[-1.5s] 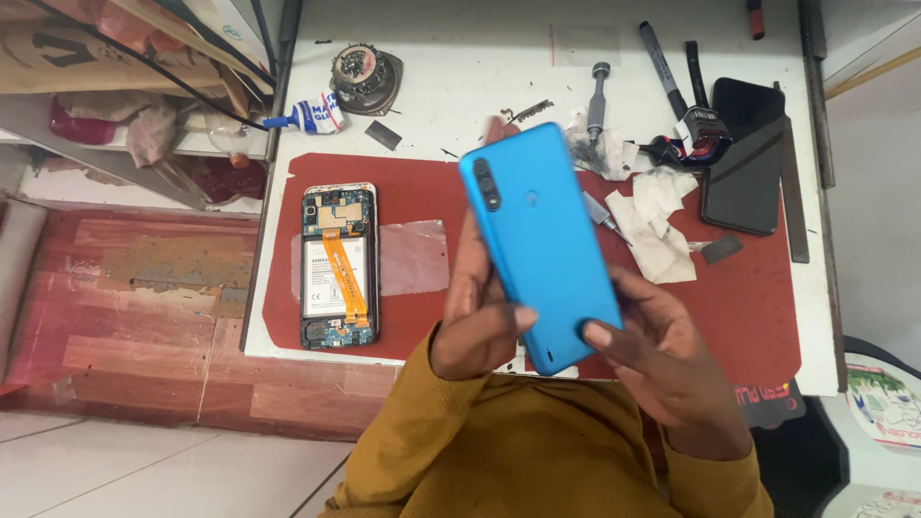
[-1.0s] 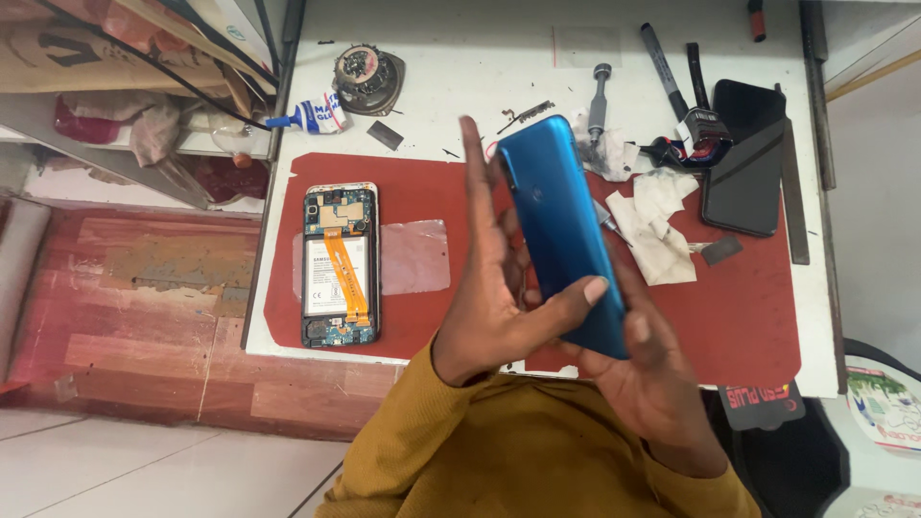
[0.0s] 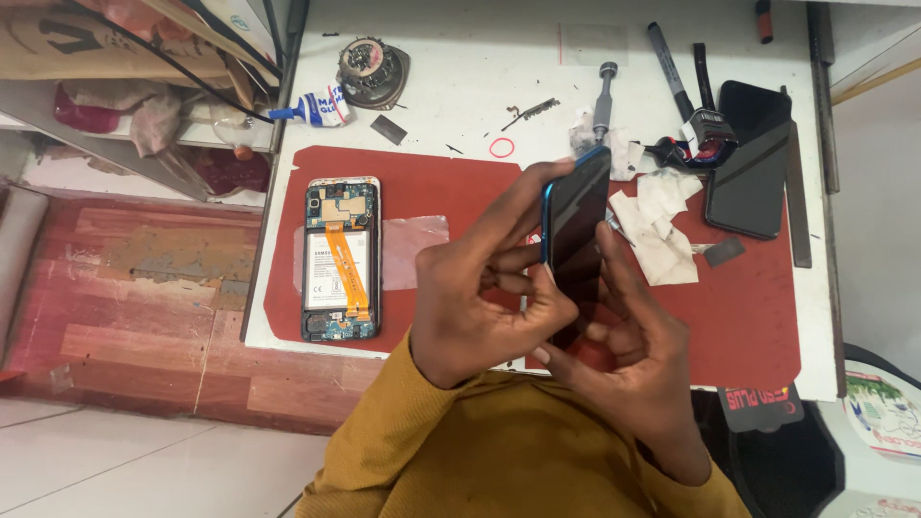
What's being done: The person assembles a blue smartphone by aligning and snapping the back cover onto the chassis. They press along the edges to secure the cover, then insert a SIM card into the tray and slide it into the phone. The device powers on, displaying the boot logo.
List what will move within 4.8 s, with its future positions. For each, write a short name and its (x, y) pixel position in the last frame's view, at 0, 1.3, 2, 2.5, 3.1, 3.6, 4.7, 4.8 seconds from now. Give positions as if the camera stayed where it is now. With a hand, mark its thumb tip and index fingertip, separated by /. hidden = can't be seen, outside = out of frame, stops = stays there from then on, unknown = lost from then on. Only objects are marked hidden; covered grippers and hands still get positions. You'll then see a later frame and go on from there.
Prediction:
blue phone back cover: (548, 230) (613, 262) (598, 279) (602, 284) (623, 275) (620, 274) (647, 266) (642, 268)
smartphone chassis with black screen: (577, 237) (621, 268) (621, 293) (617, 313) hidden hidden hidden hidden
left hand: (537, 281)/(542, 173) (589, 305)/(574, 196) (580, 421)/(606, 226) (606, 290)/(610, 212) (638, 307)/(669, 228) (646, 299)/(662, 238) (611, 333)/(651, 241) (586, 347)/(640, 199)
right hand: (540, 348)/(603, 227) (601, 354)/(616, 230) (600, 370)/(607, 254) (581, 375)/(610, 255) (558, 346)/(611, 258) (556, 337)/(613, 249) (574, 321)/(676, 232) (581, 318)/(673, 228)

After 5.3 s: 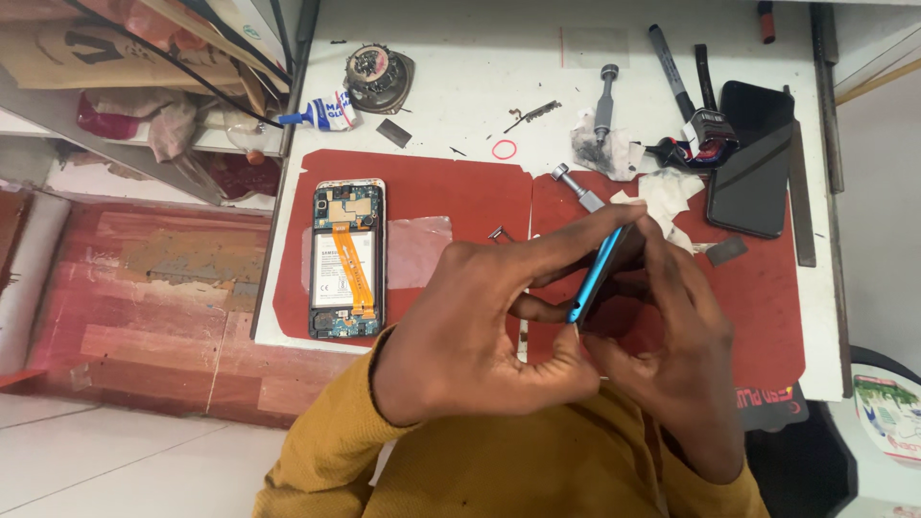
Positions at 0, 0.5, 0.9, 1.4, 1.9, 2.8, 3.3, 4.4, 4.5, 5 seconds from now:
blue phone back cover: (594, 276) (621, 242) (633, 199) (604, 264) (644, 244) (622, 225) (629, 216) (578, 248) (577, 247) (535, 276)
smartphone chassis with black screen: (613, 281) (627, 249) (639, 225) (620, 270) (643, 265) (627, 239) (636, 234) (603, 269) (603, 270) (598, 260)
left hand: (583, 353)/(628, 199) (588, 287)/(641, 209) (611, 282)/(644, 198) (573, 318)/(616, 203) (574, 307)/(585, 214) (606, 281)/(608, 236) (620, 301)/(622, 247) (542, 278)/(540, 223) (553, 257)/(550, 208) (530, 191)/(517, 158)
right hand: (584, 324)/(644, 216) (590, 312)/(654, 206) (591, 300)/(659, 204) (593, 316)/(645, 218) (609, 332)/(654, 209) (579, 338)/(631, 228) (577, 328)/(653, 228) (582, 343)/(631, 227) (585, 346)/(626, 224) (615, 303)/(598, 245)

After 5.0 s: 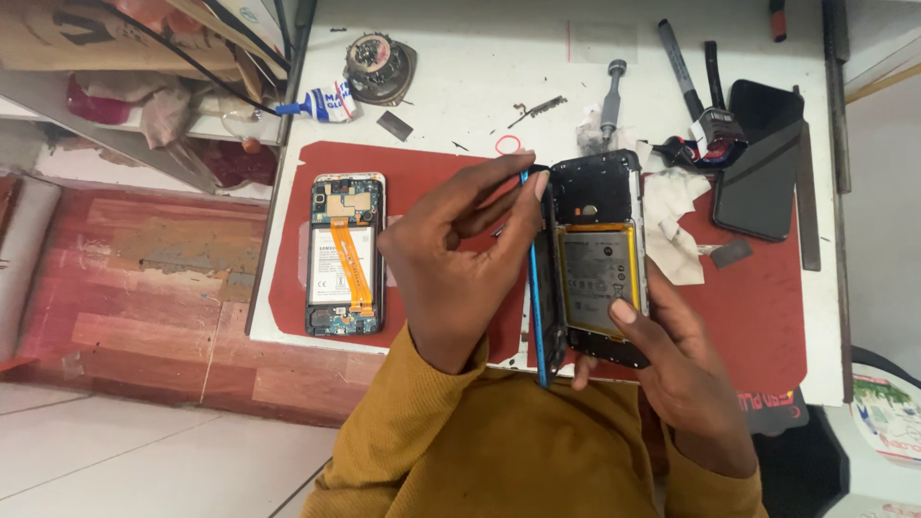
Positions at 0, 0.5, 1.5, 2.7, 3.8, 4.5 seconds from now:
blue phone back cover: (540, 276) (545, 256) (605, 202) (678, 240) (571, 244) (567, 257)
smartphone chassis with black screen: (602, 259) (600, 249) (626, 279) (632, 284) (625, 252) (619, 255)
left hand: (537, 188)/(524, 154) (542, 247)/(514, 161) (563, 287)/(579, 214) (653, 326)/(667, 244) (626, 288)/(561, 122) (620, 311)/(542, 147)
right hand: (619, 303)/(602, 243) (593, 324)/(602, 240) (744, 318)/(620, 227) (770, 313)/(665, 254) (676, 298)/(621, 236) (648, 283)/(606, 242)

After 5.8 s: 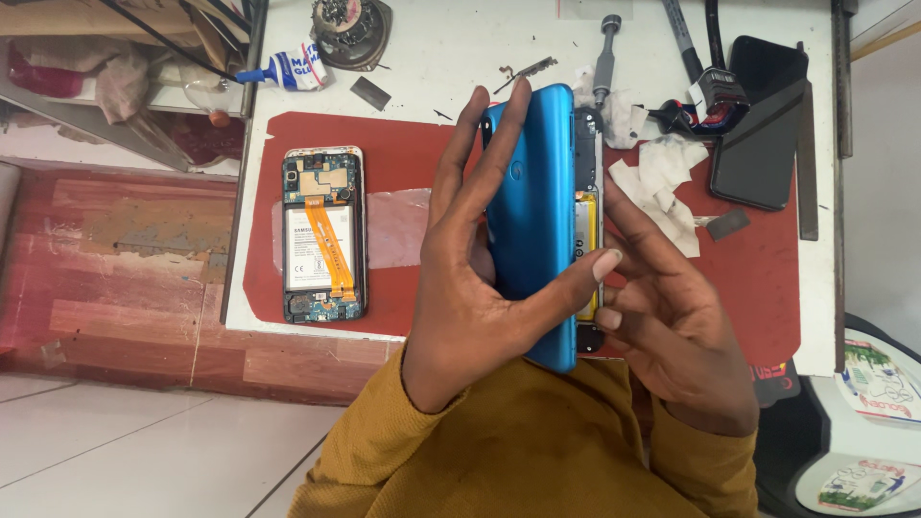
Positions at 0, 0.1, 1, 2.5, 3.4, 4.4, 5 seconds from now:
blue phone back cover: (535, 223) (535, 223) (545, 238) (526, 225) (528, 224) (542, 225) (582, 214)
smartphone chassis with black screen: (586, 230) (585, 230) (596, 231) (570, 229) (574, 225) (548, 225) (582, 214)
left hand: (609, 272)/(516, 113) (610, 270)/(517, 115) (583, 294)/(542, 136) (572, 251)/(514, 127) (583, 255)/(513, 118) (616, 276)/(534, 134) (546, 243)/(538, 187)
right hand: (604, 309)/(611, 197) (606, 306)/(612, 191) (605, 254)/(592, 233) (612, 258)/(589, 207) (594, 254)/(580, 203) (652, 240)/(581, 208) (622, 256)/(628, 194)

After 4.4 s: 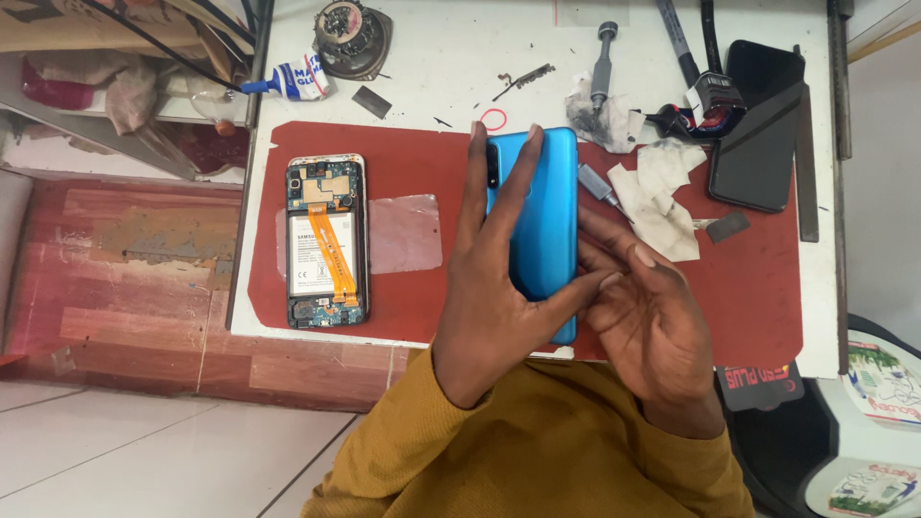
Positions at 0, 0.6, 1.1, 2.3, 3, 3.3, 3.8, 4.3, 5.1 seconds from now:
blue phone back cover: (538, 233) (578, 221) (526, 225) (565, 346) (637, 344) (664, 331) (622, 331) (617, 295) (621, 274)
smartphone chassis with black screen: (544, 233) (578, 221) (535, 213) (570, 306) (616, 296) (631, 296) (604, 288) (598, 273) (606, 257)
left hand: (612, 282)/(528, 145) (542, 250)/(535, 196) (511, 242)/(490, 190) (541, 301)/(545, 265) (527, 268)/(567, 263) (532, 274)/(580, 260) (561, 304)/(584, 270) (532, 294)/(567, 251) (565, 276)/(579, 255)
right hand: (647, 247)/(578, 216) (618, 263)/(623, 201) (627, 293)/(619, 248) (640, 283)/(629, 274) (700, 368)/(671, 313) (744, 342)/(702, 300) (712, 334)/(689, 301) (658, 300)/(655, 271) (615, 265)/(643, 257)

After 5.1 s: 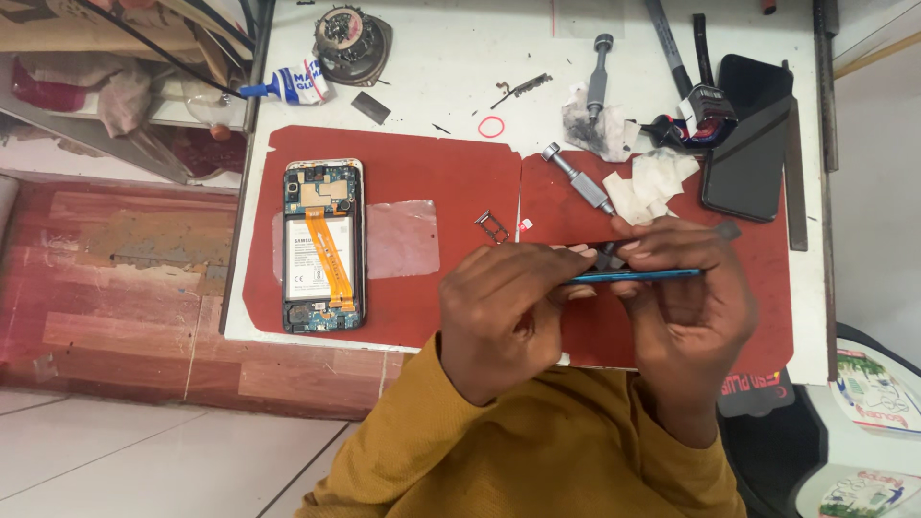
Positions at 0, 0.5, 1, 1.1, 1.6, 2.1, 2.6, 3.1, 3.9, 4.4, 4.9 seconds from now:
blue phone back cover: (619, 276) (612, 261) (599, 280) (578, 288) (566, 295) (561, 303) (603, 306) (646, 350) (695, 239) (604, 247) (573, 211)
smartphone chassis with black screen: (604, 260) (604, 250) (598, 256) (583, 258) (577, 261) (570, 270) (598, 283) (607, 282) (633, 265) (558, 273) (554, 280)
left hand: (564, 279)/(578, 258) (575, 273)/(566, 254) (539, 273)/(517, 273) (539, 282)/(524, 284) (571, 288)/(552, 283) (554, 288)/(569, 279) (567, 320)/(553, 242) (594, 326)/(607, 308) (587, 456)/(601, 365) (521, 229)/(571, 191) (535, 248)/(547, 221)
right hand: (613, 268)/(640, 260) (622, 255)/(659, 242) (644, 298)/(691, 242) (601, 290)/(633, 249) (593, 274)/(604, 250) (594, 274)/(589, 258) (659, 284)/(630, 274) (682, 339)/(661, 304) (722, 301)/(646, 264) (625, 303)/(572, 261) (619, 290)/(575, 286)

